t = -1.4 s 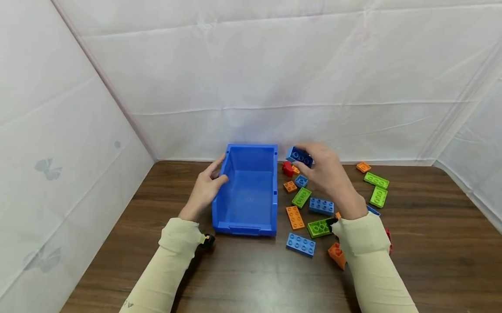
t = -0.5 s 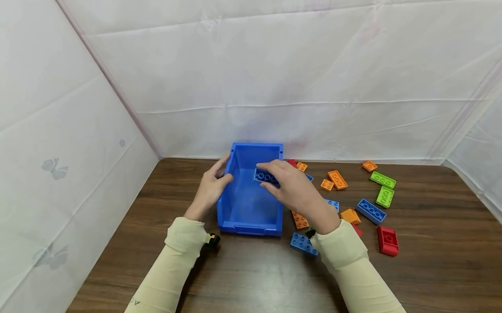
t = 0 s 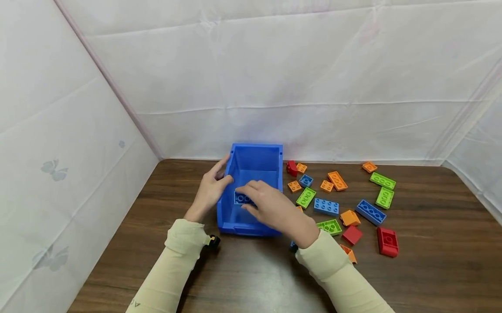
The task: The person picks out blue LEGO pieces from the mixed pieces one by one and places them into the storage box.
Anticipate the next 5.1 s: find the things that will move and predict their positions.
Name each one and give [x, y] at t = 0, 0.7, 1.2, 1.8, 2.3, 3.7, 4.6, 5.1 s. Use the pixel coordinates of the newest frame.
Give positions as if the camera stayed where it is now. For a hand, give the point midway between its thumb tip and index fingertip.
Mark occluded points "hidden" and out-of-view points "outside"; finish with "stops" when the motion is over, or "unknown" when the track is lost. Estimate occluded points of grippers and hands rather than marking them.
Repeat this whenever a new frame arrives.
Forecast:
blue 2x4 LEGO brick, hollow side up: [246, 198] [244, 201] [245, 202] [244, 206] [243, 211] [247, 216] stops
right hand: [232, 200] [231, 204] [232, 205] [234, 210] stops

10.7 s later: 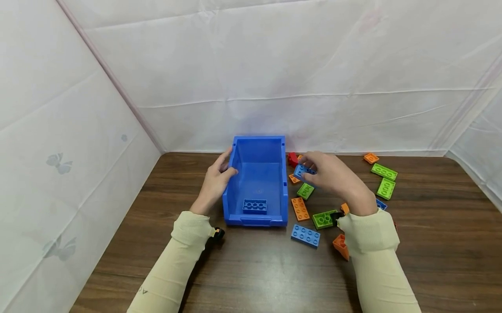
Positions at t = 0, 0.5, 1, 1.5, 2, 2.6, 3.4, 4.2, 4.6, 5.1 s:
blue 2x4 LEGO brick, studs up: [305, 173] [280, 167] [267, 169] [254, 177] [250, 182] [250, 189] [250, 191] [250, 192] [250, 192] [256, 193]
right hand: [295, 171] [270, 166] [253, 170] [241, 178] [237, 184] [238, 189] [240, 191] [240, 193] [240, 192] [238, 183]

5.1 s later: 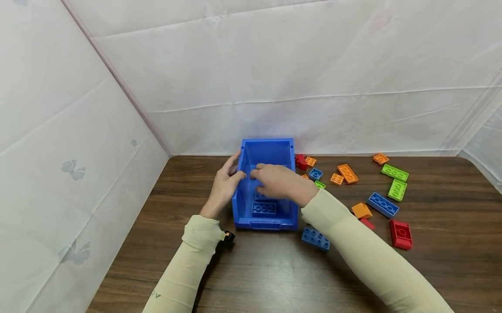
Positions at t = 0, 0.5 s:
right hand: [246, 186] [256, 177]

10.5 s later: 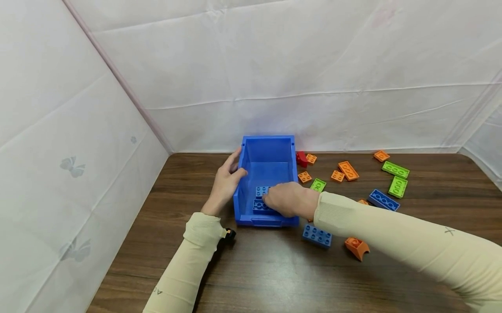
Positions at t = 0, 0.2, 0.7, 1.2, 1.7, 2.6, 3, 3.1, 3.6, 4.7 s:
right hand: [266, 209] [267, 210] [262, 209] [279, 204] [298, 206] [300, 231] [299, 235] [300, 235] [301, 235] [302, 230]

